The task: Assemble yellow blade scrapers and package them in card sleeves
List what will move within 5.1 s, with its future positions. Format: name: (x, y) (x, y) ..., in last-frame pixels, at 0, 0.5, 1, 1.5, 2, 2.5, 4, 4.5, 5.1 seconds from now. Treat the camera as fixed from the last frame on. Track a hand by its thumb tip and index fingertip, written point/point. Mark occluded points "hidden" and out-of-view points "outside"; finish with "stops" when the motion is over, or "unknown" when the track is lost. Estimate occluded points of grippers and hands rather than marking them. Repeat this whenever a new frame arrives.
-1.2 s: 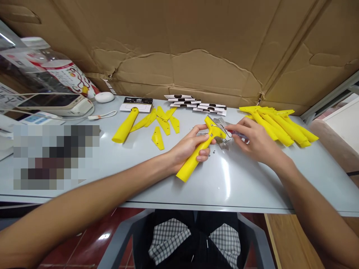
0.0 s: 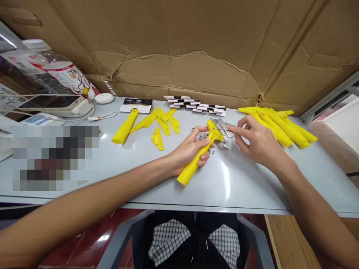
right hand: (236, 135)/(226, 129) (237, 131)/(233, 133) (236, 131)/(240, 134) (236, 131)/(239, 132) (238, 130)/(245, 130) (238, 130)/(244, 129) (234, 136)/(229, 135) stops

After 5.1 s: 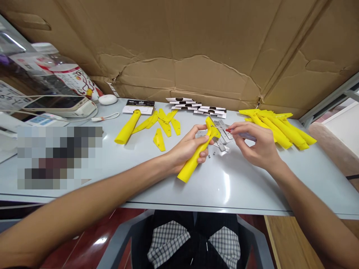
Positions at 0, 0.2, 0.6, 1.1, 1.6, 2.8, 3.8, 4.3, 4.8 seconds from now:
right hand: (236, 137)/(231, 137) (235, 137)/(231, 135) (237, 135)/(233, 133) (239, 130)/(241, 131) (238, 133)/(238, 127) (238, 135)/(245, 130) (238, 129)/(242, 136) (238, 132)/(240, 131) (236, 136)/(237, 136)

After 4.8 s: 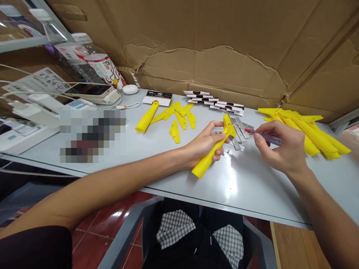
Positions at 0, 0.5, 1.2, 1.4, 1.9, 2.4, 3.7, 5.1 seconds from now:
right hand: (256, 136)/(258, 136) (259, 130)/(258, 133) (255, 139)/(246, 133) (258, 135)/(252, 130) (256, 134)/(251, 129) (255, 134)/(251, 130) (256, 133)/(254, 135) (256, 131)/(255, 136)

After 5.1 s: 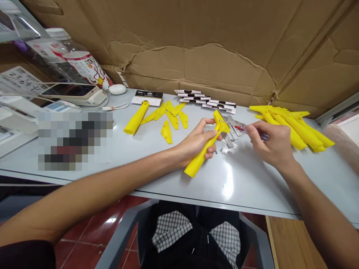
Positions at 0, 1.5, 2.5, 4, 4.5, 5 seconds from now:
right hand: (247, 128)/(246, 133) (242, 133)/(243, 128) (246, 132)/(250, 130) (245, 129)/(243, 131) (244, 129)/(241, 130) (248, 125)/(251, 142)

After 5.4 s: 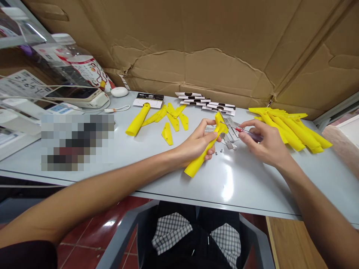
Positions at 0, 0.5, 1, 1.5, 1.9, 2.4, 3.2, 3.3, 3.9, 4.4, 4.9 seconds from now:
yellow blade scraper: (208, 145) (204, 136) (203, 135) (203, 133) (202, 132) (200, 130) (189, 118) (189, 116) (196, 117) (205, 120) (208, 122)
clear-handled screwdriver with red collar: (245, 132) (245, 139) (244, 140) (243, 142) stops
black and white card sleeve: (223, 111) (223, 111) (223, 111) (223, 111) (223, 111) (224, 108) (226, 115) (221, 122) (209, 139) (216, 139) (218, 140)
left hand: (220, 133)/(218, 127) (210, 123)/(213, 123) (210, 120)/(211, 124) (210, 119)/(211, 124) (208, 117)/(209, 122) (206, 115)/(209, 119) (193, 101)/(194, 106) (190, 100)/(192, 103) (190, 102)/(191, 106) (203, 108)/(201, 111) (211, 119)/(204, 110)
right hand: (240, 132)/(239, 132) (240, 140)/(241, 140) (240, 141)/(238, 138) (237, 141)/(240, 139) (242, 118)/(243, 120) (232, 106)/(232, 104) (240, 125)/(244, 114) (236, 131)/(238, 122) (224, 146)/(228, 141) (227, 136)/(233, 137) (228, 134)/(235, 135)

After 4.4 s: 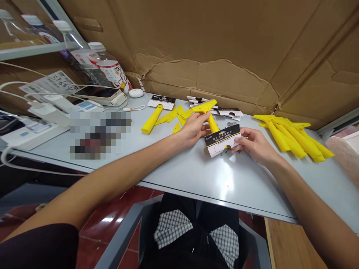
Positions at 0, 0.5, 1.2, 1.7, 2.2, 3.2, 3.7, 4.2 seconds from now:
yellow blade scraper: (213, 123) (216, 125) (219, 126) (223, 130) (226, 134) (231, 145) (236, 146) (238, 148)
black and white card sleeve: (223, 140) (225, 142) (224, 145) (228, 135) (228, 130) (225, 121) (229, 123) (227, 126)
left hand: (212, 113)/(209, 115) (219, 123)/(213, 114) (222, 122)/(219, 119) (228, 132)/(227, 124) (230, 140)/(226, 126) (224, 128)/(223, 111) (224, 132)/(228, 124) (224, 134)/(228, 125)
right hand: (233, 139)/(238, 140) (234, 137)/(240, 138) (232, 145)/(241, 144) (236, 134)/(244, 136) (236, 133)/(241, 126) (228, 141)/(227, 134) (233, 140)/(237, 127) (234, 140)/(232, 125)

